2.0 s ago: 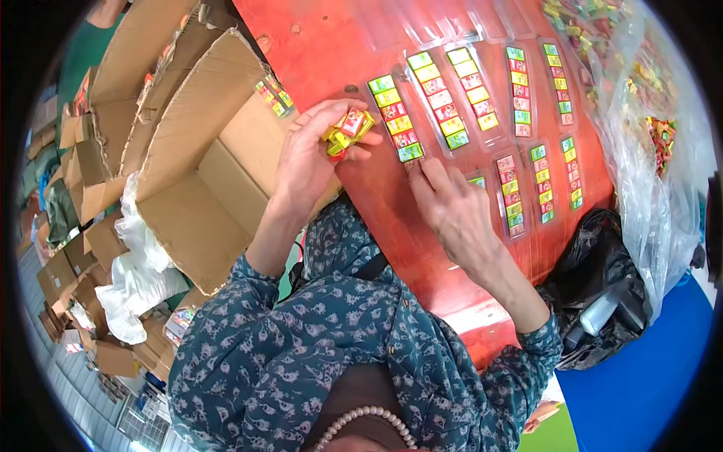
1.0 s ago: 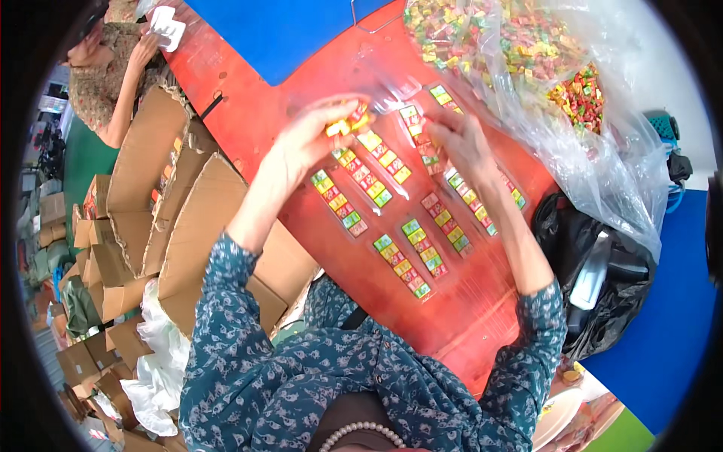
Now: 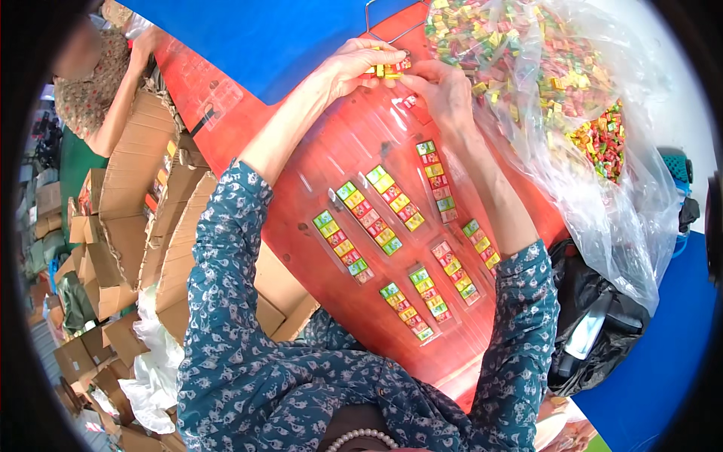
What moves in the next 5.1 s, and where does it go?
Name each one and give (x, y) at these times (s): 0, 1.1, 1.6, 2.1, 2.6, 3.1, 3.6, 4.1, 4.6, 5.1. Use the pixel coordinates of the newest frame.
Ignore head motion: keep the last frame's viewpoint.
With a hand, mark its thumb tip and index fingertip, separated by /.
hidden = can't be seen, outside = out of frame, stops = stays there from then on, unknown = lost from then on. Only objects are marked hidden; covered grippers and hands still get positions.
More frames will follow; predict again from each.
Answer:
handful of wrapped candies: (387, 68) (368, 49) (345, 55) (352, 54) (390, 63) (393, 62) (381, 50) (382, 58) (379, 55) (404, 64)
red wrapped candy: (403, 64) (393, 77) stops
yellow wrapped candy: hidden (369, 90) (367, 93) (427, 88) (419, 102) stops
left hand: (405, 53)/(402, 60) (391, 58)/(387, 58) (365, 62)/(366, 62) (372, 61)/(374, 61) (400, 75)/(396, 70) (403, 72)/(401, 68) (395, 31)/(405, 43) (394, 41)/(400, 48) (378, 27)/(399, 45) (408, 32)/(422, 41)
right hand: (408, 79)/(414, 72) (418, 81)/(411, 76) (379, 97)/(371, 85) (431, 93)/(430, 63) (422, 106)/(433, 94) (419, 107)/(435, 101) (450, 79)/(446, 74) (437, 67)/(436, 63) (428, 46)/(420, 45) (414, 69)/(408, 54)

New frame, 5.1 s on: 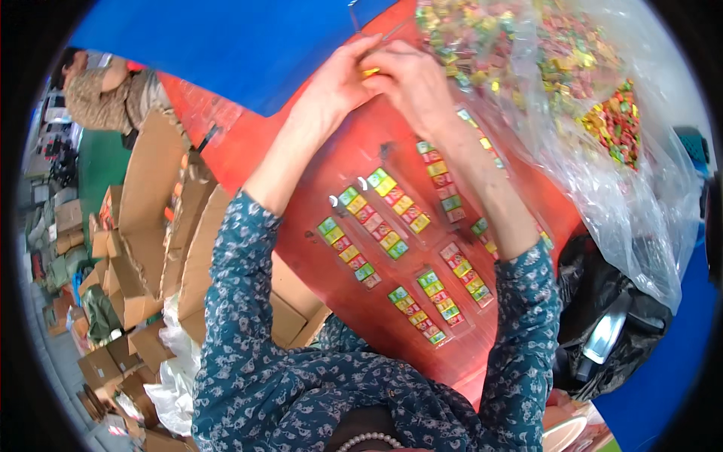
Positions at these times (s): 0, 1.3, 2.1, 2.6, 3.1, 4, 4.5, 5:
handful of wrapped candies: (369, 72) (403, 56) hidden hidden hidden (603, 107) (568, 139) (365, 249)
left hand: (368, 38)/(385, 45) (408, 62)/(410, 59) (613, 121)/(611, 119) (607, 79)/(602, 81) (610, 79)/(603, 73) (601, 78)/(610, 91) (571, 98)/(589, 121) (357, 213)/(383, 229)
right hand: (377, 79)/(367, 64) (617, 123)/(613, 118) (615, 88)/(623, 82) (613, 84)/(616, 83) (612, 83)/(611, 84) (651, 102)/(635, 95) (617, 147)/(611, 139) (382, 243)/(381, 232)

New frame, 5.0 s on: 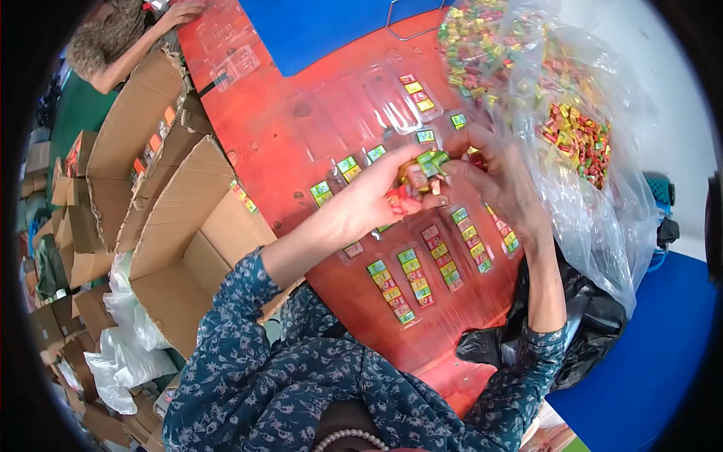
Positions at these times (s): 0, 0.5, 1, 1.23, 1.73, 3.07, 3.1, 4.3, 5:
handful of wrapped candies: (418, 181) (315, 154) (371, 42) (390, 38) (398, 40) (380, 48) (375, 44) (377, 40) (394, 43)
green wrapped candy: hidden (435, 109) (431, 107) (429, 102) (430, 94) (448, 103) stops
green wrapped candy: hidden hidden hidden hidden hidden hidden hidden (383, 35) (400, 39)
left hand: (421, 145)/(441, 165) (314, 122)/(338, 138) (374, 23)/(394, 39) (387, 17)/(401, 31) (406, 23)/(410, 35) (388, 25)/(399, 38) (389, 23)/(399, 34) (384, 23)/(400, 39) (398, 25)/(408, 36)
right hand: (452, 167)/(454, 157) (435, 111)/(434, 105) (439, 110)/(434, 105) (437, 110)/(435, 109) (444, 105)/(438, 99) (395, 46)/(396, 39) (393, 46)/(395, 38) (412, 51)/(412, 49) (428, 61)/(426, 58)

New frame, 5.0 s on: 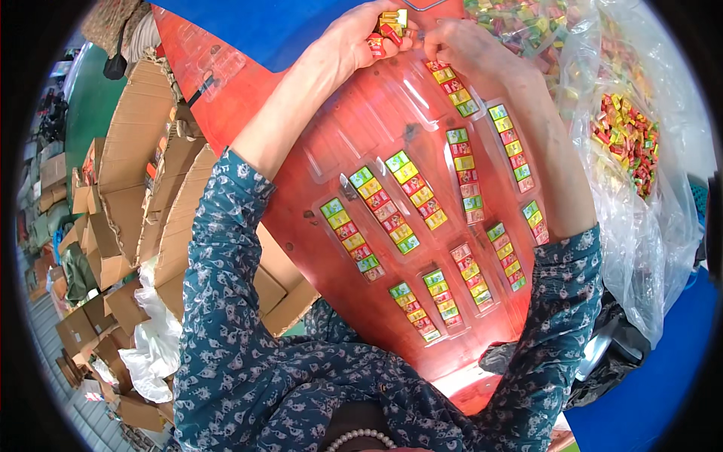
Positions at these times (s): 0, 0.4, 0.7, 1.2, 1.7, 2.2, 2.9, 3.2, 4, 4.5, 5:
handful of wrapped candies: (389, 29) (391, 29) (389, 26) (394, 32) (382, 37) (374, 33) (339, 157) (352, 129) (360, 83) (347, 89) (312, 88)
green wrapped candy: (402, 17) (405, 17) (402, 15) (429, 16) (418, 49) stops
left hand: (391, 4)/(407, 17) (398, 4)/(412, 16) outside/(410, 10) outside/(430, 16) (394, 4)/(406, 29) outside/(413, 25) (334, 116)/(352, 130) (351, 94)/(376, 111) (362, 53)/(382, 70) (355, 54)/(368, 70) (309, 58)/(336, 69)
right hand: (439, 53)/(436, 49) (433, 41)/(435, 43) (429, 44)/(427, 40) (428, 14)/(421, 17) (428, 39)/(437, 35) (474, 73)/(482, 72) (359, 180)/(364, 157) (368, 138)/(376, 147) (374, 80)/(375, 84) (375, 93)/(377, 81) (429, 82)/(433, 90)

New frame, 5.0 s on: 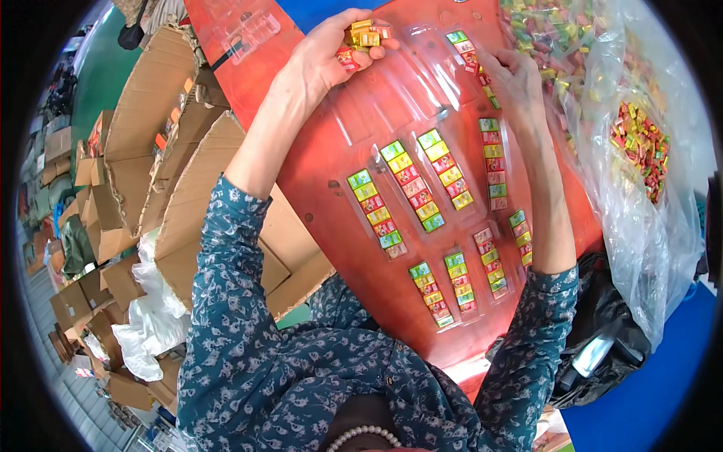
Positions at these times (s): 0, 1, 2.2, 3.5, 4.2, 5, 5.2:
handful of wrapped candies: (361, 41) (387, 40) (403, 40) (410, 52) (403, 76) (402, 41) (413, 36)
red wrapped candy: (434, 52) (442, 67) (454, 85) hidden hidden (445, 65) (445, 65)
left hand: (364, 11)/(388, 26) (390, 12)/(412, 29) (407, 4)/(422, 21) (411, 13)/(438, 32) (412, 18)/(432, 31) (415, 8)/(420, 20) (432, 16)/(430, 29)
right hand: (481, 51)/(481, 60) (450, 53)/(449, 50) (468, 85)/(467, 75) (429, 23)/(429, 15) (422, 67)/(424, 60) (465, 88)/(461, 81) (465, 82)/(462, 73)

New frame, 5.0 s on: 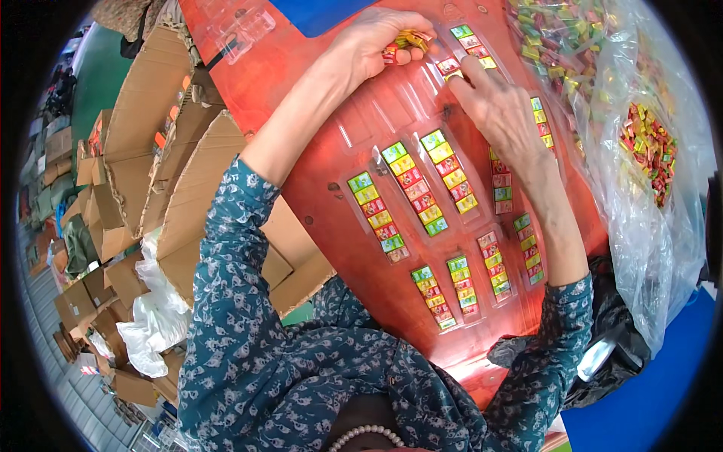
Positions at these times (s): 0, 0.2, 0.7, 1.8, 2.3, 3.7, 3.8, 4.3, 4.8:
handful of wrapped candies: (407, 44) (419, 40) (412, 41) (400, 32) (422, 22) hidden hidden hidden hidden
yellow wrapped candy: hidden hidden hidden (433, 15) (458, 34) (482, 96) (480, 94) (482, 93) (481, 85)
yellow wrapped candy: hidden hidden hidden hidden (428, 23) (461, 60) (459, 60) (466, 55) (465, 54)
left hand: (421, 9)/(426, 22) (439, 18)/(437, 32) (411, 8)/(431, 20) outside/(431, 9) (455, 35)/(451, 32) (464, 48)/(462, 40) (468, 52)/(464, 41) (475, 52)/(464, 41) (475, 47)/(468, 42)
right hand: (473, 95)/(469, 89) (473, 89)/(470, 79) (446, 43)/(432, 25) (437, 17)/(424, 13) (461, 26)/(456, 41) (496, 80)/(500, 83) (494, 81)/(500, 87) (495, 77)/(503, 87) (492, 70)/(499, 73)

